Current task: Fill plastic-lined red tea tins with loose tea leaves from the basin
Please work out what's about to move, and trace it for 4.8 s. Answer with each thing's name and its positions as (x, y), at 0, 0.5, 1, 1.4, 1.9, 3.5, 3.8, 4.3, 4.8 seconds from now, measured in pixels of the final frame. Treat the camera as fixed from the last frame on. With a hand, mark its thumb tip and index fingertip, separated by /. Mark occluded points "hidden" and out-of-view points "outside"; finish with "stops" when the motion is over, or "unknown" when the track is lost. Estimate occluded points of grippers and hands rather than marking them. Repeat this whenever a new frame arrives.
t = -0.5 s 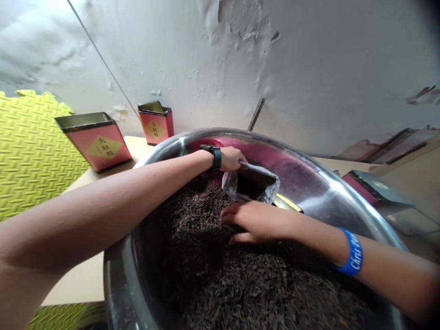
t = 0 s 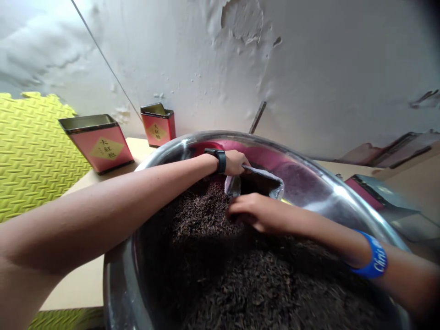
plastic-lined red tea tin: (255, 185) (252, 190) (261, 189) (260, 189) (262, 190) (260, 192) (258, 189) (258, 190) (260, 194)
left hand: (247, 172)/(250, 172) (246, 171)/(246, 171) (289, 265)/(291, 235) (275, 245)/(284, 245) (264, 192)/(258, 200) (265, 195)/(258, 202) (291, 258)/(287, 245) (272, 247)/(279, 246) (258, 200)/(255, 206)
right hand: (244, 218)/(228, 221) (258, 178)/(248, 163) (273, 176)/(254, 172) (274, 177)/(253, 172) (269, 177)/(251, 173) (270, 181)/(249, 175) (273, 180)/(251, 164) (271, 181)/(250, 168) (272, 183)/(248, 174)

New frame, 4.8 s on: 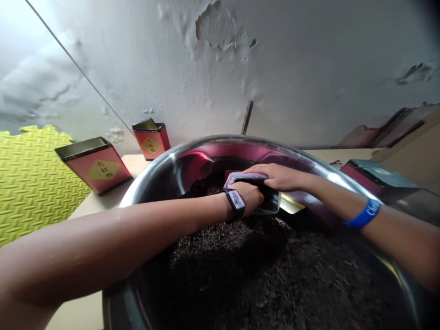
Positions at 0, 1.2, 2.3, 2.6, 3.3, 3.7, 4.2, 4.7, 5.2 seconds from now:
plastic-lined red tea tin: (255, 194) (252, 189) (253, 186) (250, 183) (253, 176) (252, 178) (252, 188) stops
left hand: (255, 200)/(253, 206) (264, 252)/(275, 247) (274, 229)/(274, 229) (259, 278)/(269, 243) (250, 256)/(264, 250) (265, 236)/(274, 236) (257, 195)/(260, 200) (259, 198)/(258, 196) (257, 192)/(257, 195)
right hand: (265, 182)/(240, 176) (264, 180)/(242, 163) (263, 179)/(243, 164) (263, 169)/(250, 160) (264, 158)/(258, 159) (261, 164)/(256, 168) (260, 171)/(247, 172) (261, 174)/(248, 173) (262, 175)/(248, 174)

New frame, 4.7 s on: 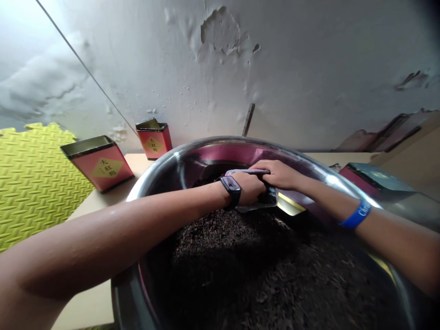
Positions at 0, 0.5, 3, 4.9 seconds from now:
left hand: (260, 199)/(258, 197) (258, 193)/(258, 196) (243, 259)/(252, 247) (256, 198)/(256, 203)

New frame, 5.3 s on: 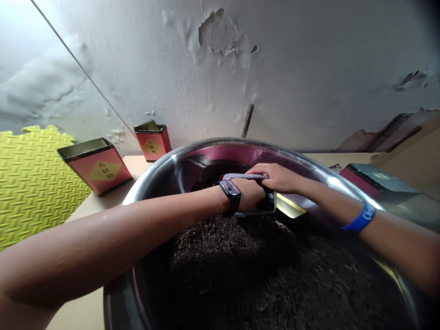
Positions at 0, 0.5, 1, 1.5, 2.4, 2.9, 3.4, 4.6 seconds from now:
left hand: (257, 202)/(254, 205) (255, 202)/(255, 207) (255, 203)/(255, 208) (260, 204)/(256, 206) (260, 206)/(256, 207) (263, 206)/(253, 204) (261, 207)/(251, 204) (267, 204)/(258, 205)

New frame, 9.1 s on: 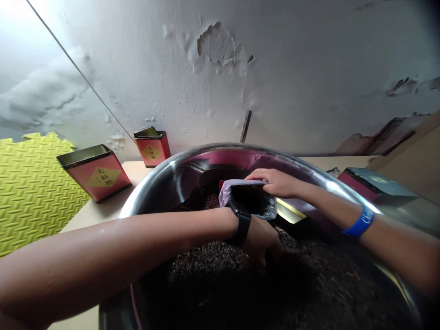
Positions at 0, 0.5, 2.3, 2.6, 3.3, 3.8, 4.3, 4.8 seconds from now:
left hand: (267, 276)/(276, 266) (275, 240)/(286, 237) (279, 321)/(299, 274) (270, 315)/(292, 269) (271, 263)/(284, 259) (262, 207)/(263, 206) (257, 202)/(255, 205) (255, 201)/(252, 207)

